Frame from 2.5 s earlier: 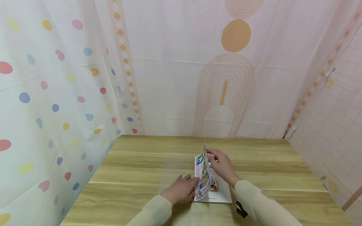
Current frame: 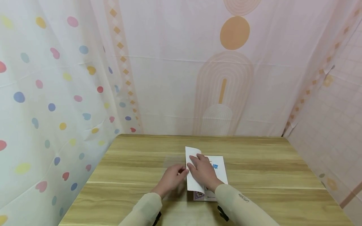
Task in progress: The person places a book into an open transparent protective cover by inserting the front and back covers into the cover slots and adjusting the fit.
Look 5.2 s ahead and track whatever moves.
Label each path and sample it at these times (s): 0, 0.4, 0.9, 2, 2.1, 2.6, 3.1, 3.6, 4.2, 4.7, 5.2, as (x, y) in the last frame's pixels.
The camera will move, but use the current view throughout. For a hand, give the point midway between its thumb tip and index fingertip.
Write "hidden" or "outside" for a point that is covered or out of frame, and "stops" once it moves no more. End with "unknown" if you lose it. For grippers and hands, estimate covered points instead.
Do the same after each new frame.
transparent plastic book cover: (184, 175) (181, 175) (180, 176) (180, 176) (180, 176) (180, 176) (180, 176) (180, 176) (178, 175) stops
left hand: (180, 171) (176, 173) (169, 170) (172, 175) (172, 174) (170, 171) (170, 171) (171, 173) (172, 179) (172, 181) (171, 177)
right hand: (181, 159) (182, 163) (182, 166) (181, 170) unknown

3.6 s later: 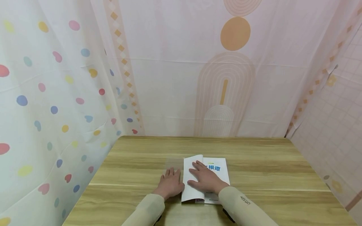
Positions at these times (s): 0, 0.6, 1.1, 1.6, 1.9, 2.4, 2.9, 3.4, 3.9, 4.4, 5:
transparent plastic book cover: (181, 178) (180, 177) (179, 177) (178, 177) (177, 176) (177, 176) (176, 176) stops
left hand: (173, 175) (174, 181) (174, 183) (173, 179) stops

